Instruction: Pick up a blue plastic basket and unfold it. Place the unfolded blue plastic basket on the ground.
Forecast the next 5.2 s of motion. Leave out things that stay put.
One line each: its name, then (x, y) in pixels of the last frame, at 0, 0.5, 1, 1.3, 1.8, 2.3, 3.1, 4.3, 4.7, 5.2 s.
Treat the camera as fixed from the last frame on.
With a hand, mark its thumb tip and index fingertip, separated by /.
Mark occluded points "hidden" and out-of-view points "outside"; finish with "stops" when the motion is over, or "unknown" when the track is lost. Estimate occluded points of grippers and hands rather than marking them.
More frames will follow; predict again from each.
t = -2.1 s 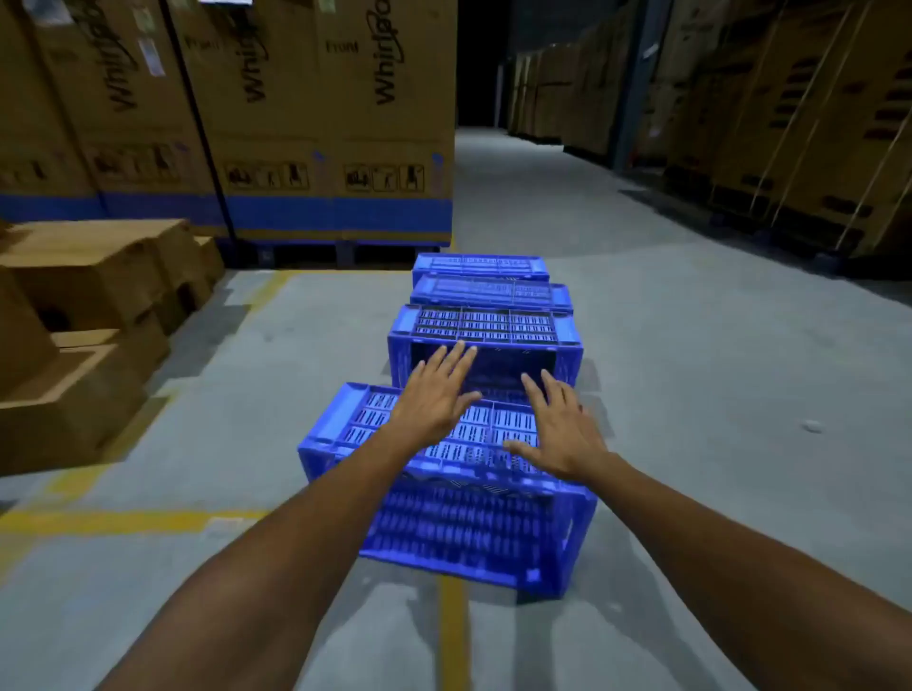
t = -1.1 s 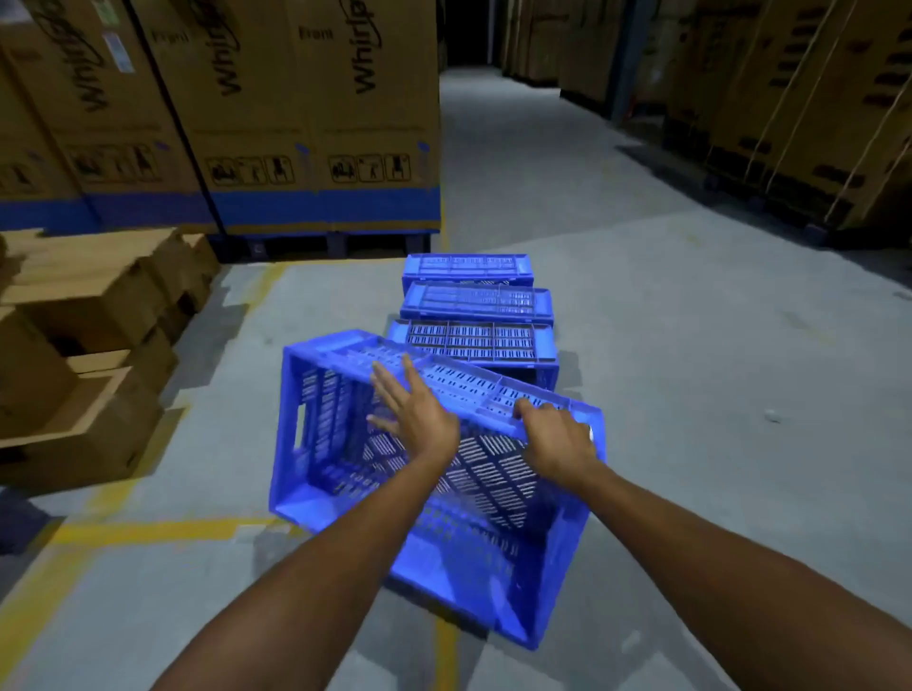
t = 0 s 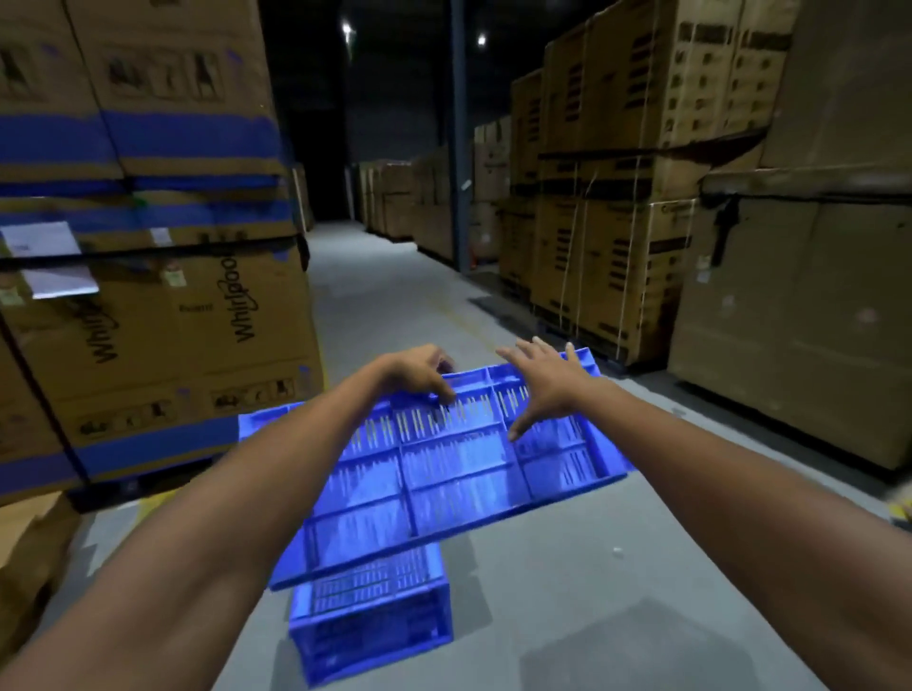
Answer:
blue plastic basket: (435, 463) (543, 372) (573, 306) (619, 262) (680, 259) (702, 273) (724, 318) (721, 427) stops
left hand: (445, 400)/(449, 394) (546, 336)/(548, 327) (580, 311)/(577, 293) (609, 291)/(608, 282) (679, 273)/(678, 267) (704, 276)/(700, 270) (723, 323)/(725, 319) (719, 432)/(722, 428) (725, 416)/(729, 409) (745, 309)/(749, 301)
right hand: (511, 439)/(503, 349) (609, 375)/(609, 357) (611, 315)/(622, 303) (645, 292)/(642, 292) (711, 274)/(713, 272) (725, 279)/(732, 271) (742, 327)/(745, 324) (736, 443)/(735, 441) (734, 422)/(747, 415) (753, 321)/(769, 310)

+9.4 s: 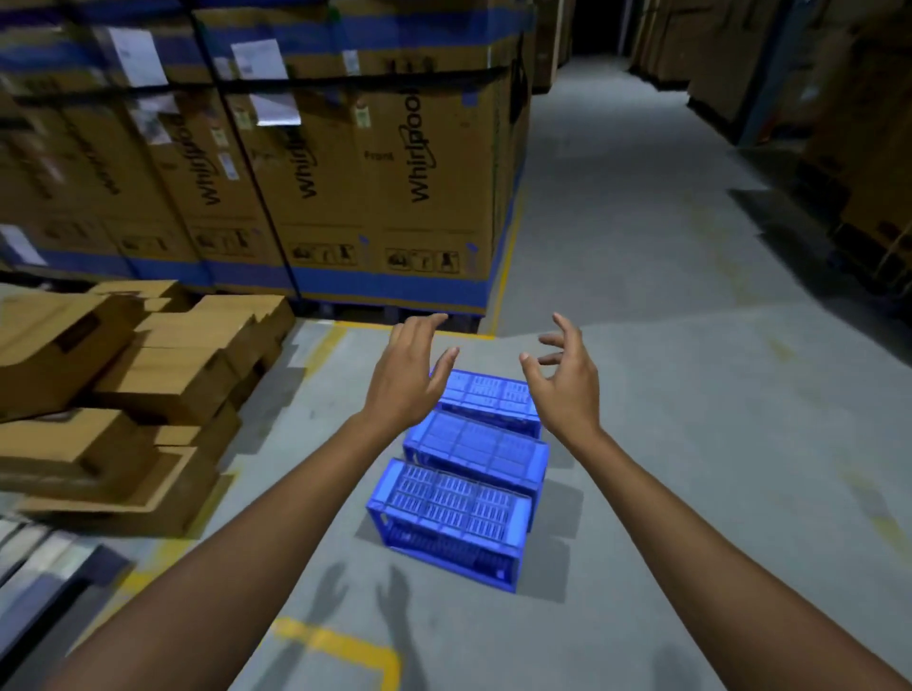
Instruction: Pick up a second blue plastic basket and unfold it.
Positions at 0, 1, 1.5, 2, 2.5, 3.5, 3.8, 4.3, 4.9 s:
blue plastic basket: (450, 521) (450, 521) (450, 521) (463, 520) (454, 511) (462, 345) (484, 321) (626, 301) (812, 291)
left hand: (453, 345)/(442, 317) (433, 478)/(440, 456) (448, 530)/(450, 501) (430, 531)/(445, 513) (400, 447)/(378, 409) (431, 206)/(445, 211) (505, 197)/(501, 201) (710, 203)/(723, 181) (911, 204)/outside
right hand: (524, 353)/(555, 315) (453, 472)/(470, 444) (444, 537)/(459, 503) (467, 543)/(454, 522) (447, 474)/(444, 445) (421, 254)/(450, 161) (523, 234)/(568, 95) (728, 230)/(773, 189) outside

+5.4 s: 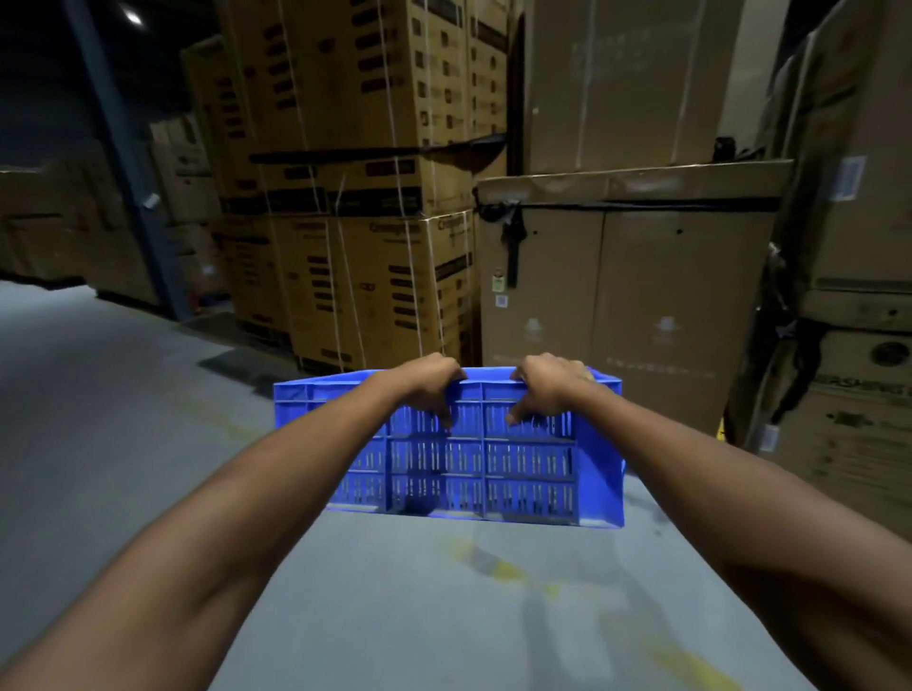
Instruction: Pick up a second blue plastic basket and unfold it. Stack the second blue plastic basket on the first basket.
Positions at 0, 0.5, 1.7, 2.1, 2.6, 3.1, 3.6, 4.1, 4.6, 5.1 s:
blue plastic basket: (453, 449) (521, 365) (549, 346) (561, 415) (562, 437) (565, 445) (564, 444) (569, 446) (544, 438) (549, 440)
left hand: (450, 432)/(455, 403) (523, 349)/(523, 333) (547, 348)/(549, 345) (559, 420)/(560, 417) (561, 442)/(563, 438) (564, 449)/(565, 444) (571, 437)/(567, 426) (574, 439)/(565, 444) (548, 431)/(539, 438) (553, 432)/(545, 440)
right hand: (499, 420)/(515, 391) (562, 351)/(575, 343) (572, 356)/(576, 352) (579, 428)/(583, 425) (580, 450)/(583, 446) (584, 456)/(587, 453) (568, 444)/(580, 446) (574, 446)/(585, 452) (548, 442)/(558, 442) (555, 443)/(565, 444)

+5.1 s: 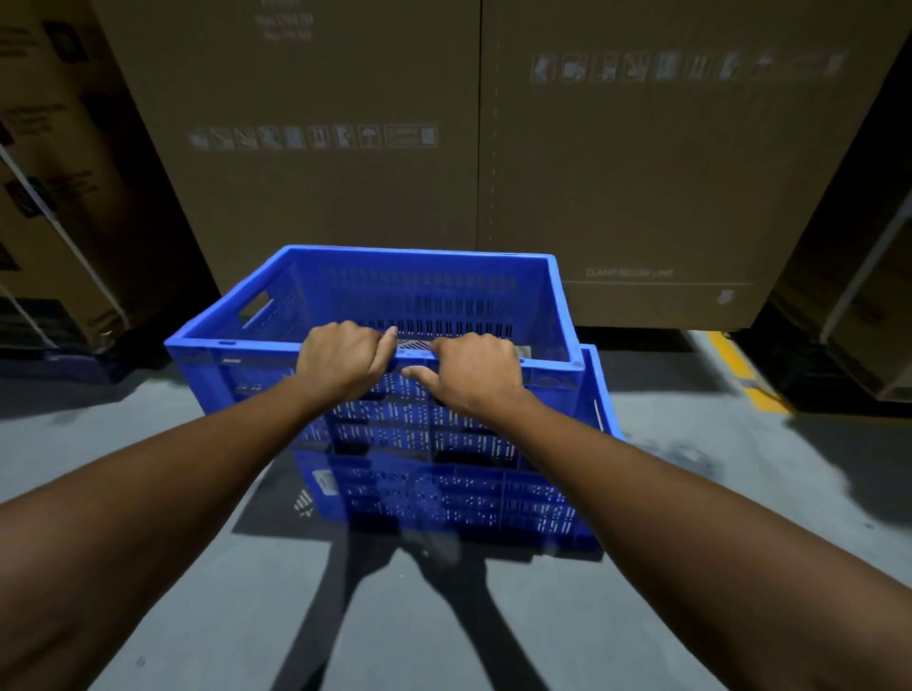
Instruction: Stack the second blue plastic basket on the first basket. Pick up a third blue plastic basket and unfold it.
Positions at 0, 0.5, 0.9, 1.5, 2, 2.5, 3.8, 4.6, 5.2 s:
blue plastic basket: (388, 356) (460, 361) (460, 359) (468, 353) (468, 353) (468, 353) (468, 353) (468, 353) hidden
left hand: (394, 323)/(368, 359) (477, 333)/(447, 369) (480, 330)/(464, 328) (501, 303)/(472, 257) unknown
right hand: (406, 363)/(442, 356) (493, 370)/(534, 370) (496, 339)/(528, 360) (501, 343)/(527, 309) outside unknown

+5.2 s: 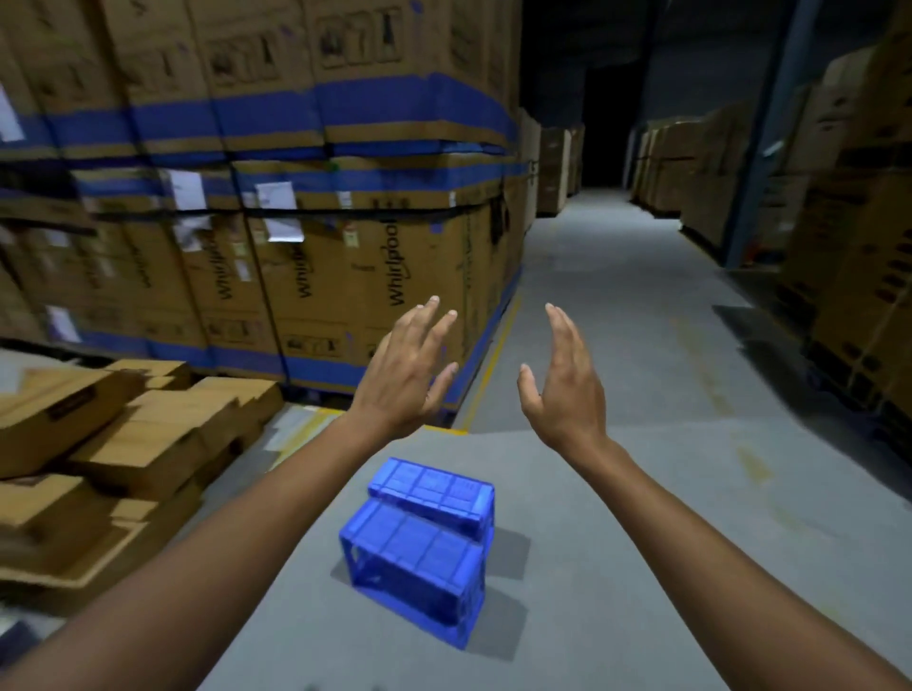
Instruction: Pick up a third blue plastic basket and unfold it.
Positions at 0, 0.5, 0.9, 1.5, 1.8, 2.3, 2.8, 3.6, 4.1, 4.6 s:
blue plastic basket: (413, 567) (413, 567) (413, 567) (413, 567) (413, 567) (434, 561) (419, 604) (400, 395) (384, 352) (446, 367)
left hand: (452, 363)/(446, 315) (338, 355)/(336, 314) (349, 340)/(350, 308) (382, 477)/(384, 454) (401, 540)/(403, 511) (390, 559)/(396, 551) (395, 520)/(394, 520) (346, 303)/(348, 298) (319, 284)/(325, 285) (384, 288)/(394, 292)
right hand: (526, 368)/(550, 308) (399, 355)/(414, 305) (391, 343)/(404, 305) (406, 484)/(411, 458) (411, 537)/(418, 513) (421, 577)/(417, 557) (402, 563)/(413, 543) (351, 314)/(352, 262) (301, 305)/(339, 295) (372, 303)/(408, 306)

